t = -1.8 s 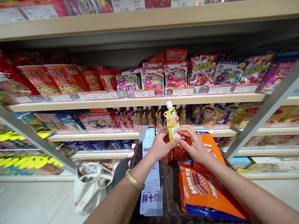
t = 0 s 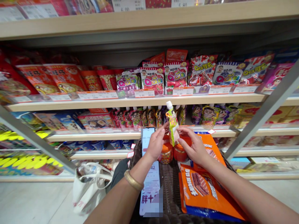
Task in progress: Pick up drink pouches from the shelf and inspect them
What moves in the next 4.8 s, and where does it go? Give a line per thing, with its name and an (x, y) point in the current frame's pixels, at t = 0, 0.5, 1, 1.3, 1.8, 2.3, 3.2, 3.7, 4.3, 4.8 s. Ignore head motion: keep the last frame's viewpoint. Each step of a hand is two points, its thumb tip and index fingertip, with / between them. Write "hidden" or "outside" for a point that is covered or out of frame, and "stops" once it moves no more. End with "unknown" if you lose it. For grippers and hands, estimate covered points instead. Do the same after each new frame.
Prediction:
green cartoon drink pouch: (172, 124) (176, 126) (174, 134) (174, 135) (175, 137) (174, 134) (196, 116) (194, 115) (198, 114) (203, 116)
left hand: (166, 130)/(170, 124) (177, 139)/(170, 126) (177, 140)/(169, 132) (177, 141)/(169, 133) (176, 141)/(169, 135) (176, 137)/(171, 129) (195, 119)/(192, 119) (195, 117)/(191, 116) (202, 121)/(201, 121) (185, 119)/(185, 117)
right hand: (178, 140)/(177, 131) (179, 141)/(177, 131) (184, 141)/(186, 129) (186, 143)/(184, 143) (185, 144)/(179, 146) (184, 137)/(180, 129) (209, 114)/(205, 115) (207, 114)/(204, 115) (209, 118)/(206, 118) (191, 116)/(185, 112)

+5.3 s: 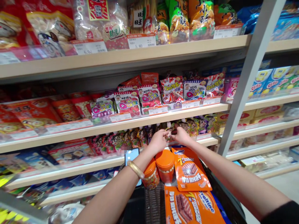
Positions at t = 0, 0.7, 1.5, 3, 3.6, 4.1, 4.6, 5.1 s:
green cartoon drink pouch: (170, 134) (158, 134) (156, 142) (156, 142) (160, 142) (145, 149) (145, 147) (147, 148)
left hand: (164, 137)/(171, 135) (155, 146)/(150, 130) (158, 161)/(157, 153) (160, 164)/(156, 151) (158, 163)/(156, 155) (150, 159)/(157, 160) (141, 152)/(147, 147) (144, 153)/(149, 153)
right hand: (171, 136)/(170, 129) (158, 150)/(158, 145) (157, 157)/(156, 153) (158, 161)/(157, 153) (160, 157)/(164, 150) (155, 172)/(152, 160) (156, 172)/(148, 167) (157, 171)/(147, 162)

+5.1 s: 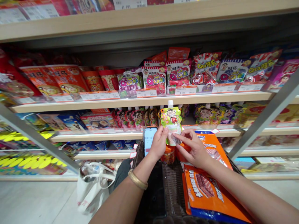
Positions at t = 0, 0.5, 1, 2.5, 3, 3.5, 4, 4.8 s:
green cartoon drink pouch: (171, 123) (172, 123) (172, 123) (175, 123) (182, 128) (174, 140) (175, 141) (177, 140)
left hand: (168, 127)/(171, 130) (168, 128)/(170, 131) (167, 127)/(171, 129) (168, 129)/(175, 131) (180, 142)/(174, 124) (179, 140)/(171, 136) (177, 139)/(170, 138) (178, 141)/(176, 134)
right hand: (179, 145)/(172, 134) (179, 145)/(173, 134) (180, 145)/(173, 134) (181, 141)/(180, 134) (182, 141)/(179, 132) (185, 143)/(184, 129) (185, 149)/(181, 152) (186, 140)/(179, 134)

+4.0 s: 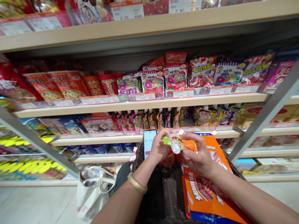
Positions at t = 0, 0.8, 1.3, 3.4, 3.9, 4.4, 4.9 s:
green cartoon drink pouch: (173, 143) (175, 143) (188, 119) (195, 116) stops
green cartoon drink pouch: hidden hidden hidden hidden hidden (188, 117) (199, 115)
left hand: (176, 141)/(169, 140) (177, 144)/(175, 137) (188, 121)/(189, 114) (192, 118)/(192, 117) (188, 120)/(188, 120) (184, 125)/(191, 121) (188, 126)/(201, 121)
right hand: (184, 151)/(179, 154) (184, 142)/(178, 136) (203, 119)/(196, 116) (187, 121)/(188, 118) (186, 120)/(187, 117) unknown

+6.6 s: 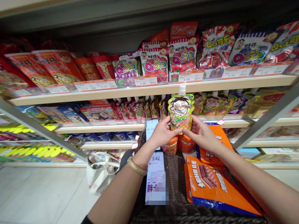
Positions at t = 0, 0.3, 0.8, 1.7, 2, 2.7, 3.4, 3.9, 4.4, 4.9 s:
green cartoon drink pouch: (181, 111) (181, 112) (181, 111) (186, 109) (187, 109) (178, 112) (174, 111) stops
left hand: (184, 131)/(181, 119) (184, 131)/(180, 118) (182, 130)/(179, 117) (177, 126)/(175, 123) (177, 126)/(177, 123) (180, 125)/(178, 116) (169, 117)/(175, 119) stops
right hand: (182, 130)/(181, 120) (182, 129)/(181, 120) (182, 129)/(182, 119) (183, 126)/(191, 119) (183, 127)/(191, 121) (178, 136)/(180, 120) (179, 138)/(173, 128) (180, 137)/(175, 123) (181, 137)/(176, 121) (180, 136)/(176, 121)

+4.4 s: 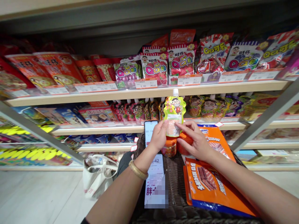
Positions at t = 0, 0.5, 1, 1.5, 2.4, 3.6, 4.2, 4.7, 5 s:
green cartoon drink pouch: (174, 113) (174, 114) (179, 117) (181, 121) (177, 126) (202, 103) (199, 107) (199, 105) (200, 102)
left hand: (169, 120)/(174, 122) (169, 120)/(175, 122) (177, 125)/(175, 114) (179, 130)/(175, 114) (179, 131)/(170, 126) (194, 110)/(195, 104) (193, 112)/(190, 110) (195, 110)/(196, 111) (181, 108)/(179, 111)
right hand: (180, 139)/(175, 123) (180, 138)/(176, 123) (180, 136)/(182, 124) (181, 136)/(182, 123) (190, 136)/(194, 127) (209, 107)/(202, 106) (206, 111)/(206, 114) (204, 112)/(206, 116) (195, 111)/(191, 112)

